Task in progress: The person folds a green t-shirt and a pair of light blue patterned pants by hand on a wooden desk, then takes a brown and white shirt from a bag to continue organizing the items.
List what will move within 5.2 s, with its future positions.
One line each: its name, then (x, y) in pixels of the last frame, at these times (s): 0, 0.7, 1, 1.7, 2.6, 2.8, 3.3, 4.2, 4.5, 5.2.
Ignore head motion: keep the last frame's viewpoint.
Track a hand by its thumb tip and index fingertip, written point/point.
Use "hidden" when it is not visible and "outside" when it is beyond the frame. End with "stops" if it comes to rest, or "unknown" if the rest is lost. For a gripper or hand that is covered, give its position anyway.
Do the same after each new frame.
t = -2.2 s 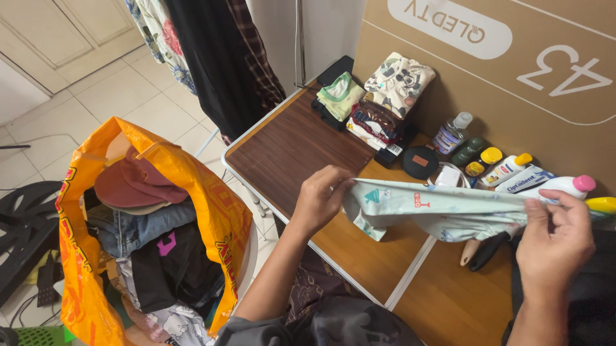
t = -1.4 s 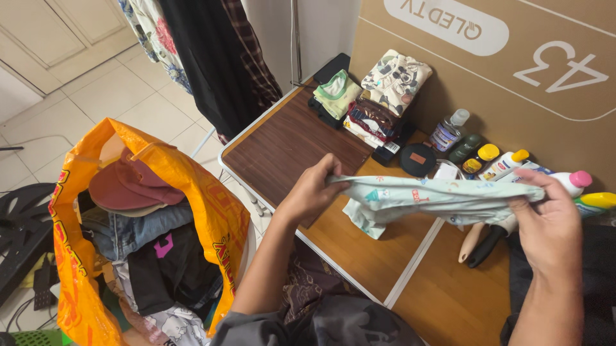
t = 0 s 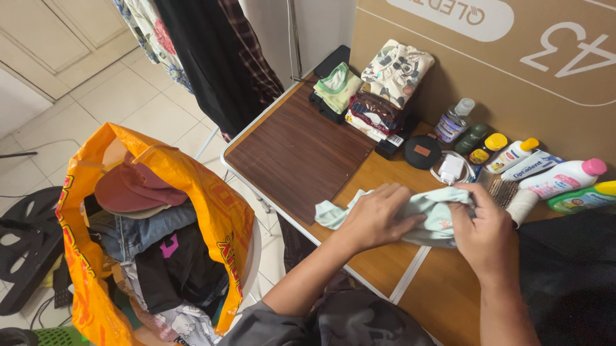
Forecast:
light blue patterned pants: (427, 213) (426, 216) (427, 213) (433, 213) (437, 224) (434, 223) (424, 225) (369, 221) (366, 221) (361, 216)
left hand: (415, 215)/(408, 202) (394, 194)/(388, 180) (387, 188)/(383, 182) (367, 184)/(366, 174) (390, 227)/(397, 205) (382, 232)/(390, 218) (352, 210)/(350, 200) (292, 173)/(288, 167) (322, 193)/(312, 171) (349, 222)/(347, 195)
right hand: (448, 200)/(452, 192) (465, 192)/(466, 187) (467, 191)/(467, 189) (491, 192)/(494, 187) (488, 197)/(491, 195) (486, 198)/(489, 200) (480, 191)/(484, 187) (425, 192)/(433, 195) (403, 206)/(411, 192) (385, 230)/(391, 206)

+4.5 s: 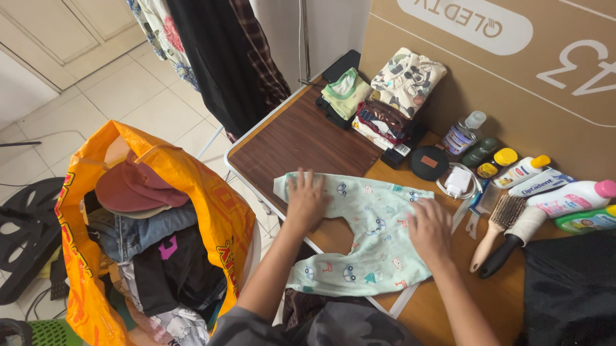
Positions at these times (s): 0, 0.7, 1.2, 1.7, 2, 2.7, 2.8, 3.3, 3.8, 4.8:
left hand: (328, 198)/(319, 175) (355, 228)/(354, 201) (359, 245)/(354, 213) (352, 246)/(346, 238) (327, 266)/(325, 253) (287, 252)/(291, 239) (287, 249)/(286, 235) (323, 254)/(322, 243) (349, 267)/(355, 258) (342, 290)/(331, 256)
right hand: (410, 215)/(418, 201) (391, 239)/(397, 215) (396, 245)/(405, 216) (396, 245)/(405, 217) (396, 245)/(404, 218) (398, 244)/(408, 218) (400, 248)/(409, 228) (386, 285)/(388, 275) (387, 281)/(390, 270) (430, 256)/(432, 250)

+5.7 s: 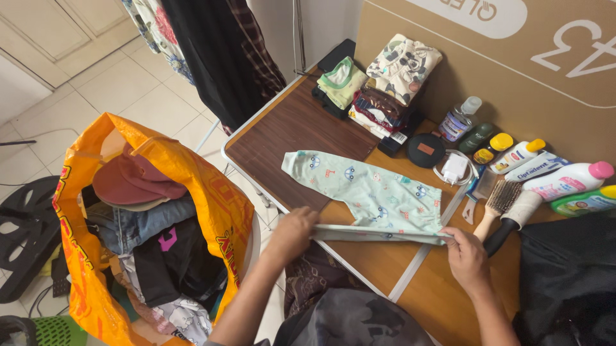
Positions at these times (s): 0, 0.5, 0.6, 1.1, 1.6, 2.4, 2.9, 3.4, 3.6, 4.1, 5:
left hand: (311, 227)/(316, 219) (300, 179)/(297, 175) (306, 161)/(302, 161) (300, 160)/(295, 163) (303, 163)/(293, 161) (298, 166)/(290, 162) (312, 176)/(311, 160) (340, 189)/(332, 163) stops
right hand: (445, 235)/(445, 230) (454, 212)/(455, 210) (449, 197)/(453, 192) (447, 209)/(459, 194) (430, 209)/(441, 195) (360, 235)/(358, 229) (366, 226)/(365, 222) (363, 229)/(380, 194) (387, 219)/(405, 194) (422, 203)/(431, 197) (428, 204)/(438, 192)

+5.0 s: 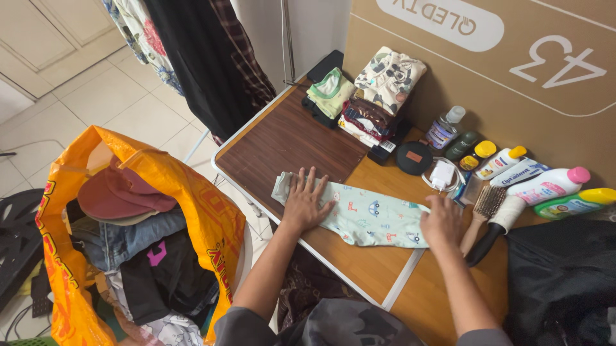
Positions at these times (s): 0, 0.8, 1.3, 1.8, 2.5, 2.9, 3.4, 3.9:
left hand: (334, 201)/(325, 174) (305, 183)/(304, 180) (297, 182)/(296, 177) (295, 177)/(286, 175) (296, 182)/(289, 177) (306, 181)/(307, 175) (311, 181)/(305, 178) (305, 181)/(299, 177)
right hand: (420, 212)/(430, 200) (409, 206)/(412, 206) (419, 209)/(430, 205) (425, 206)/(429, 203) (364, 231)/(372, 211) (361, 229)/(365, 208) (396, 203)/(400, 200) (370, 199)/(373, 189)

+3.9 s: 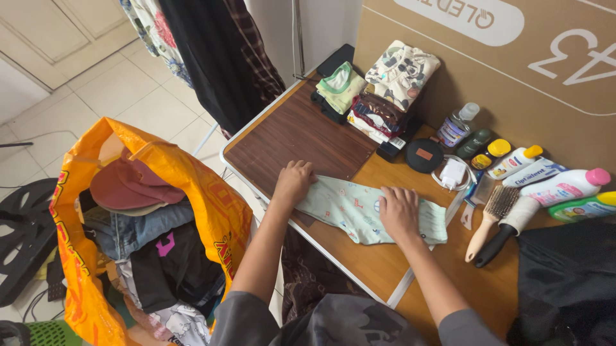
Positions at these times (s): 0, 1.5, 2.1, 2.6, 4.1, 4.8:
left hand: (315, 177)/(309, 173) (335, 193)/(326, 171) (335, 191)/(326, 169) (336, 191)/(327, 169) (334, 196)/(325, 173) (336, 197)/(326, 173)
right hand: (380, 198)/(383, 188) (402, 207)/(420, 189) (432, 200)/(449, 202) (434, 214)/(447, 202) (361, 228)/(380, 195) (362, 228)/(380, 194)

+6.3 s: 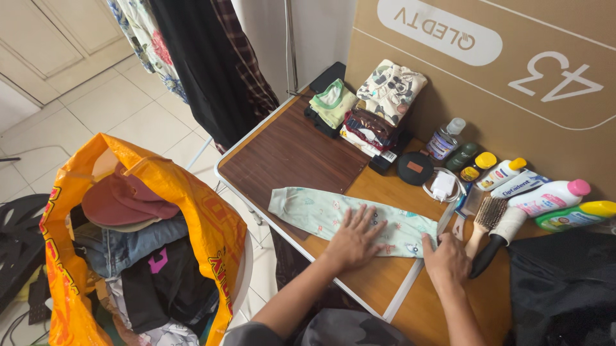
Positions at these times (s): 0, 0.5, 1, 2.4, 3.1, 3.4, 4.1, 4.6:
light blue patterned pants: (354, 219) (356, 218) (333, 217) (330, 218) (329, 214) (328, 212) (331, 212) (357, 214)
left hand: (385, 244)/(386, 219) (387, 248)/(388, 219) (371, 218)/(363, 203) (352, 223)/(352, 202) (292, 205)/(275, 188) (289, 202)/(275, 197) (296, 198)/(290, 179) (364, 208)/(360, 189)
right hand: (424, 236)/(441, 239) (428, 227)/(440, 220) (384, 229)/(390, 207) (366, 242)/(377, 215) (336, 242)/(338, 216) stops

